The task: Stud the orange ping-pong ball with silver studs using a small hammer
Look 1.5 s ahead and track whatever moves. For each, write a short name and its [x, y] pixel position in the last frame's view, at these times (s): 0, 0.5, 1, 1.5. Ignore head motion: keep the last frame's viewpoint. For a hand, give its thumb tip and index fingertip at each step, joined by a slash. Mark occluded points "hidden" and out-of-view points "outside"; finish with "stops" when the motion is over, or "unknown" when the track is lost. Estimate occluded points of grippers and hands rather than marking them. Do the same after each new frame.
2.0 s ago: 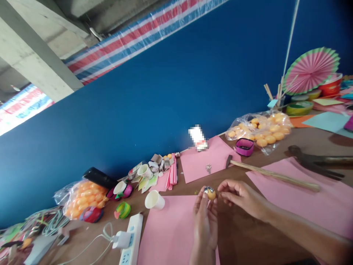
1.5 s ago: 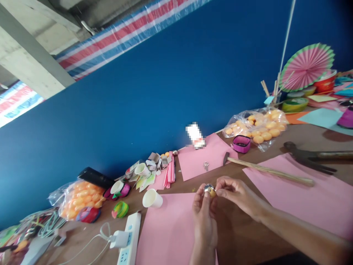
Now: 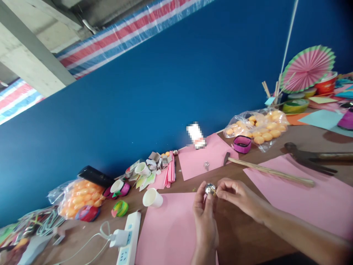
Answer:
right hand: [218, 191]/[220, 196] [219, 192]/[221, 198] [221, 191]/[222, 195] [220, 190]/[224, 189]

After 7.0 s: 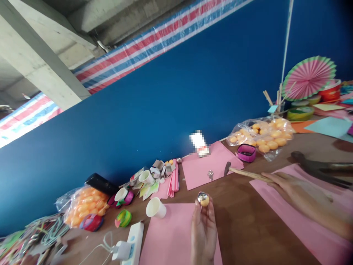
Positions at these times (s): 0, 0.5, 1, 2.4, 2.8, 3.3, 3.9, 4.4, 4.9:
orange ping-pong ball with silver studs: [204, 199] [202, 203] [196, 209] [193, 222] [197, 218] [203, 194] [208, 177] stops
left hand: [200, 203]/[202, 198] [198, 206]/[201, 201] [193, 212]/[192, 204] outside [189, 219]/[185, 212] [191, 195]/[191, 187] [204, 178]/[205, 174] [205, 179]/[204, 172] [207, 179]/[205, 173]

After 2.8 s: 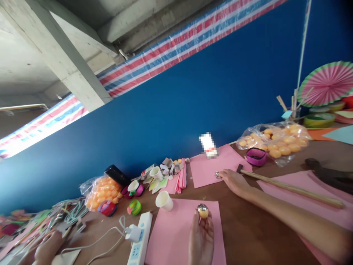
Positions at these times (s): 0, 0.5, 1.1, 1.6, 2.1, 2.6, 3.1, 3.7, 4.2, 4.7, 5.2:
orange ping-pong ball with silver studs: [203, 211] [210, 192] [215, 176] [217, 176] stops
left hand: [195, 211]/[192, 204] [198, 191]/[198, 183] [211, 176]/[212, 174] [212, 178]/[212, 172] [214, 178]/[213, 172] [214, 178]/[212, 172] [216, 178]/[213, 172] stops
right hand: [225, 177]/[220, 179] [227, 175]/[224, 177] [228, 172]/[226, 173] [228, 173]/[225, 173] [227, 174]/[225, 175] [225, 175]/[224, 177] [224, 177]/[224, 177] [224, 177]/[224, 179] [224, 177]/[224, 180] stops

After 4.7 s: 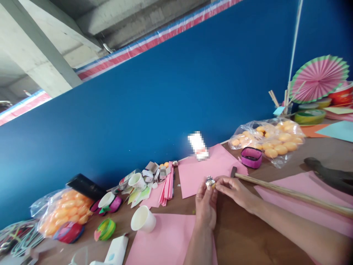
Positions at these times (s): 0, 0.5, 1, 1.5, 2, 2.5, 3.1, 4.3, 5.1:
right hand: [217, 185]/[217, 189] [216, 186]/[218, 191] [216, 185]/[212, 180] [216, 185]/[213, 181] [216, 183]/[212, 179] [216, 185]/[213, 181] [215, 185]/[212, 180] [217, 188]/[213, 181] [217, 188]/[209, 180]

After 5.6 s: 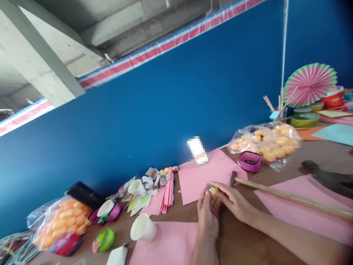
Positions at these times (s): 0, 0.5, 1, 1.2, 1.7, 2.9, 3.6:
orange ping-pong ball with silver studs: [213, 191] [214, 190] [220, 180] [216, 188] [215, 196] [215, 197] [210, 193]
left hand: [208, 192]/[208, 185] [210, 192]/[209, 184] [203, 189]/[202, 180] [193, 187]/[196, 177] [175, 195]/[180, 188] [181, 247]/[164, 230] [211, 203]/[205, 190]
right hand: [218, 193]/[210, 183] [217, 193]/[211, 186] [221, 182]/[220, 176] [218, 191]/[216, 184] [217, 199]/[212, 189] [216, 199]/[213, 191] [216, 197]/[212, 188]

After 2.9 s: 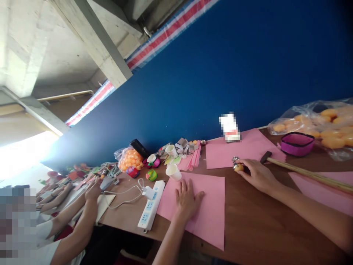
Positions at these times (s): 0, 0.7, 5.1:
orange ping-pong ball with silver studs: [239, 168] [234, 163] [227, 164]
left hand: [201, 192]/[189, 180] [233, 170]/[229, 160] [235, 168]/[227, 157]

